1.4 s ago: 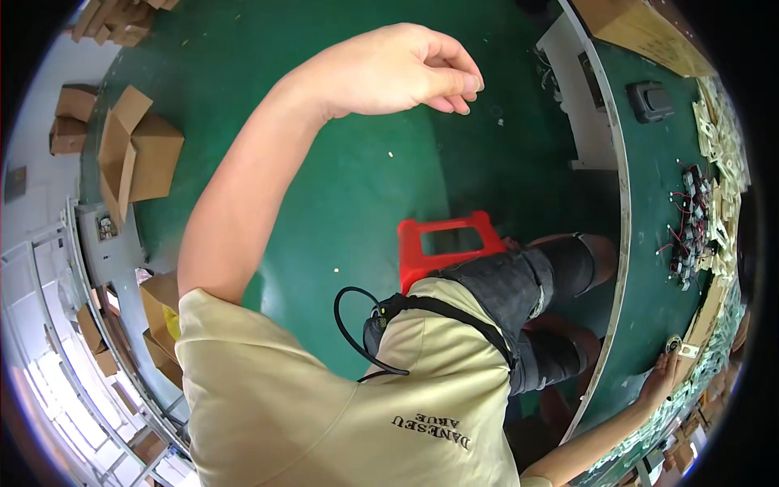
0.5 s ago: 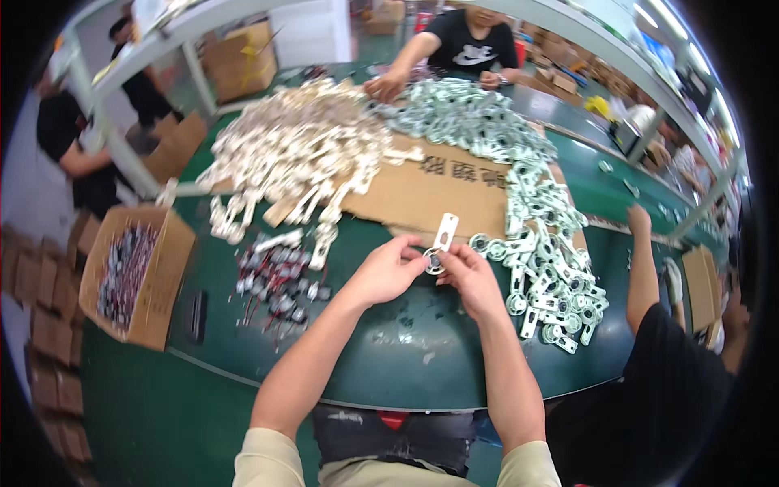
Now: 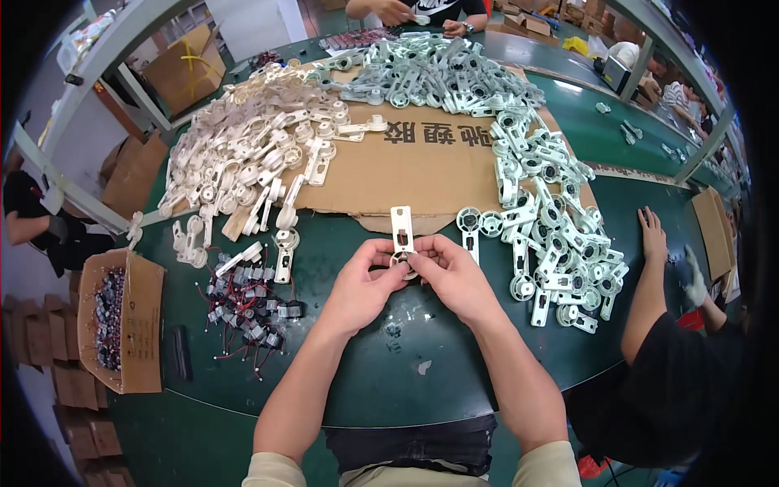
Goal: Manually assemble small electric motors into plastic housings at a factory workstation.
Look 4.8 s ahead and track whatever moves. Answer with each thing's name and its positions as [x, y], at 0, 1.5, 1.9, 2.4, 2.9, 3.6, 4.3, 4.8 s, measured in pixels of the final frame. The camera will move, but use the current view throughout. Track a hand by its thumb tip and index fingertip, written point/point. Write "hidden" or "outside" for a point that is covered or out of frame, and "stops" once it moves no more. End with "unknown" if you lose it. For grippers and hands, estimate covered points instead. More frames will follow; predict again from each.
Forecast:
cream plastic housing with motor: [403, 241] [407, 254] [411, 255] [402, 248] [401, 250] [417, 247] [417, 252] [475, 227]
left hand: [405, 267]/[402, 250] [407, 280]/[400, 263] [403, 281]/[397, 261] [403, 275]/[398, 256] [405, 276]/[396, 262] [406, 276]/[401, 257] [399, 280]/[396, 260] [330, 241]/[332, 228]
right hand: [410, 257]/[407, 252] [408, 268]/[405, 262] [408, 271]/[405, 261] [408, 265]/[402, 253] [405, 269]/[403, 254] [416, 261]/[412, 252] [423, 256]/[418, 252] [481, 230]/[469, 224]

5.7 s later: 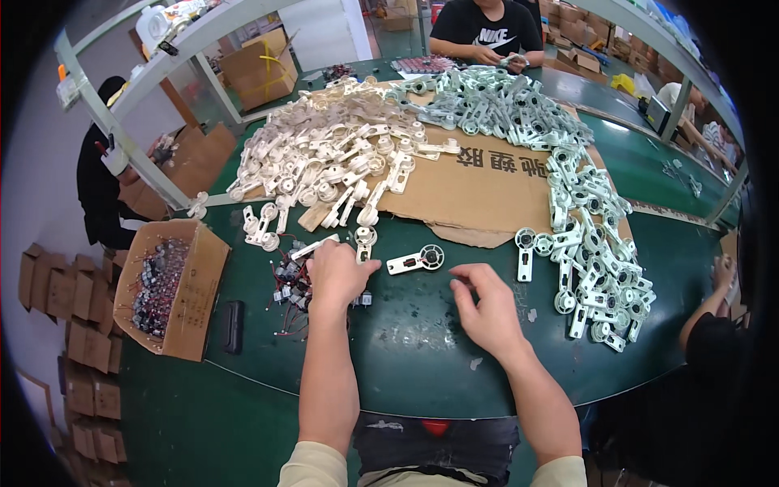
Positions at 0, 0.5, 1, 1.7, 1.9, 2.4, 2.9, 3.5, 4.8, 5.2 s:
cream plastic housing: [364, 243] [351, 219] [334, 214] [452, 258] [460, 252] [456, 239] [459, 244] [440, 239] [480, 247] [490, 249]
small motor with wires: hidden hidden [347, 304] [470, 286] [474, 284] [482, 281] [491, 277] [484, 273] [495, 266] [490, 269]
left hand: [368, 264]/[351, 259] [346, 231]/[338, 233] [333, 221]/[330, 224] [447, 253]/[426, 228] [451, 261]/[452, 254] [448, 256]/[452, 243] [451, 257]/[459, 250] [434, 247]/[438, 239] [478, 270]/[481, 258] [493, 274]/[490, 255]
right hand: [456, 285]/[457, 274] [416, 308]/[414, 295] [358, 300]/[358, 301] [470, 265]/[455, 275] [465, 270]/[459, 274] [477, 261]/[476, 261] [477, 262]/[484, 267] [474, 282]/[478, 262] [491, 275]/[496, 259] [501, 272]/[499, 260]

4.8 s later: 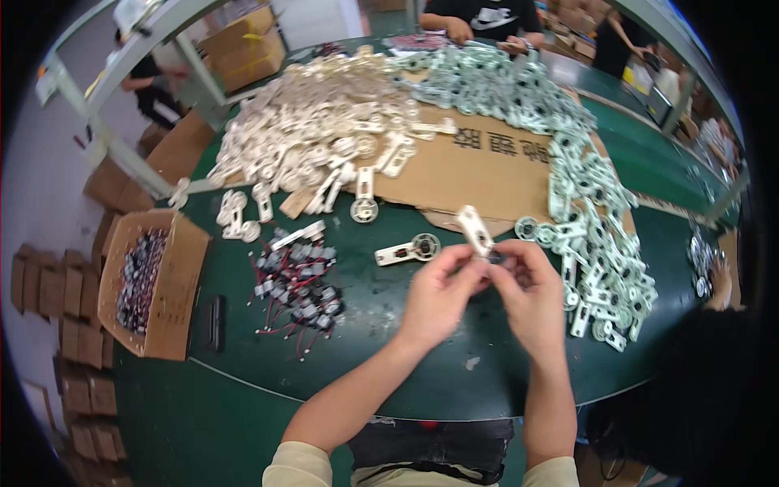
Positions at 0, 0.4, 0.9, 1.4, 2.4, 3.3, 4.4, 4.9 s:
cream plastic housing: [478, 236] [475, 240] [480, 243] [480, 241] [471, 248] [480, 234] [434, 255] [434, 255]
cream plastic housing: [364, 195] [364, 195] [364, 195] [364, 195] [364, 195] [364, 195] [362, 194] [299, 188]
small motor with wires: [494, 258] [488, 261] [486, 265] [472, 263] [460, 266] [476, 257] [444, 270] [444, 270]
left hand: [476, 262]/[479, 248] [492, 266]/[489, 245] [490, 274]/[494, 252] [474, 267]/[473, 250] [460, 273]/[459, 251] [469, 266]/[468, 245] [378, 214]/[372, 204] [304, 193]/[305, 187]
right hand: [490, 268]/[497, 251] [501, 265]/[498, 252] [498, 264]/[498, 253] [486, 262]/[483, 255] [465, 265]/[461, 250] [477, 259]/[474, 245] [468, 266]/[470, 254] [343, 316]/[334, 297]

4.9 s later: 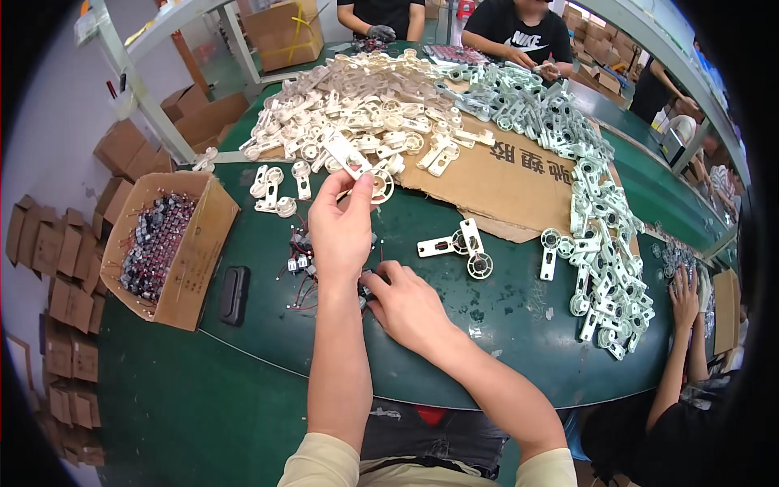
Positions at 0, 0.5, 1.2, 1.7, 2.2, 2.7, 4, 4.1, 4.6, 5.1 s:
cream plastic housing: [360, 168] [406, 182] [485, 223] [506, 239] [510, 242] [489, 225] [516, 230] [510, 228] [507, 228] [504, 236]
small motor with wires: [365, 290] [411, 295] [511, 263] [530, 273] [536, 271] [529, 269] [520, 252] [511, 252] [508, 248] [507, 254]
left hand: [365, 173]/[362, 169] [410, 186]/[412, 188] [465, 234]/[471, 229] [480, 256]/[488, 246] [486, 259]/[487, 241] [470, 238]/[469, 223] [489, 254]/[471, 226] [483, 255]/[478, 235] [492, 261]/[489, 235] [493, 265]/[493, 239]
right hand: [376, 300]/[371, 281] [413, 276]/[410, 268] [496, 262]/[498, 254] [499, 262]/[501, 257] [505, 259]/[505, 257] [500, 268]/[507, 254] [501, 262]/[510, 254] [493, 262]/[502, 253] [506, 261]/[510, 244] [501, 261]/[504, 250]

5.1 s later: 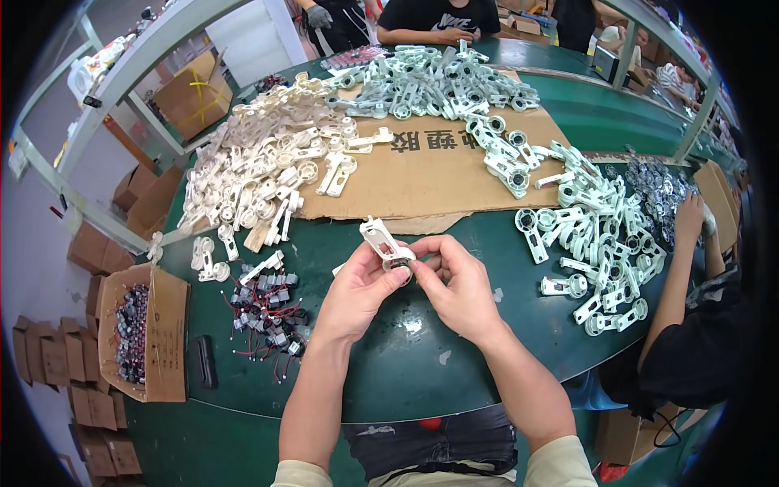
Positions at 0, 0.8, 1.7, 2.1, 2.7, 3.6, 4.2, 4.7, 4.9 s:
cream plastic housing: [387, 246] [398, 237] [420, 237] [411, 234] [433, 228] [407, 252] stops
cream plastic housing: [262, 267] [262, 267] [262, 267] [262, 267] [262, 267] [262, 267] [282, 266] [366, 252] [383, 248]
small motor with wires: [399, 263] [408, 258] [425, 256] [418, 255] [443, 244] [420, 263] [420, 263] hidden hidden
small motor with wires: hidden hidden hidden hidden hidden hidden [325, 318] [425, 281] [429, 280]
left hand: [406, 271]/[402, 244] [407, 266]/[407, 242] [420, 269]/[417, 243] [411, 265]/[409, 243] [350, 250]/[343, 238] [291, 234]/[284, 216] [298, 271]/[280, 267] [371, 260]/[364, 238] [386, 254]/[358, 217]
right hand: [413, 265]/[416, 251] [420, 255]/[419, 246] [422, 251]/[421, 243] [418, 256]/[416, 242] [438, 243]/[443, 238] [305, 331]/[304, 318] [333, 325]/[329, 307] [419, 262]/[416, 258] [411, 269]/[410, 268]

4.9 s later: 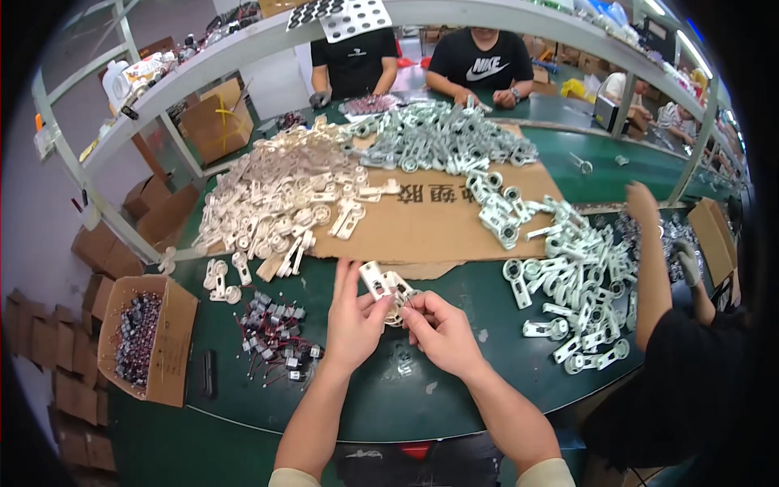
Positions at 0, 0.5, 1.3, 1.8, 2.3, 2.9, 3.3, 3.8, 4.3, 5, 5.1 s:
cream plastic housing: [382, 292] [399, 290] [402, 294] [377, 283] [400, 294] [399, 291] [399, 295] [396, 291] [384, 295] stops
small motor with wires: [420, 322] [429, 322] [432, 318] [431, 317] [414, 305] [409, 308] [408, 310] [408, 307] [397, 311] stops
left hand: [385, 297]/[363, 264] [390, 304]/[395, 294] [402, 310]/[404, 296] [379, 293]/[377, 284] [401, 309]/[403, 295] [396, 309]/[400, 300] [394, 309]/[395, 302] [398, 309]/[400, 301] [395, 310]/[396, 291] stops
right hand: [405, 311]/[404, 310] [409, 312]/[413, 312] [414, 312]/[420, 308] [413, 321]/[417, 301] [412, 315]/[415, 299] [408, 316]/[414, 305] [404, 319]/[412, 306] stops

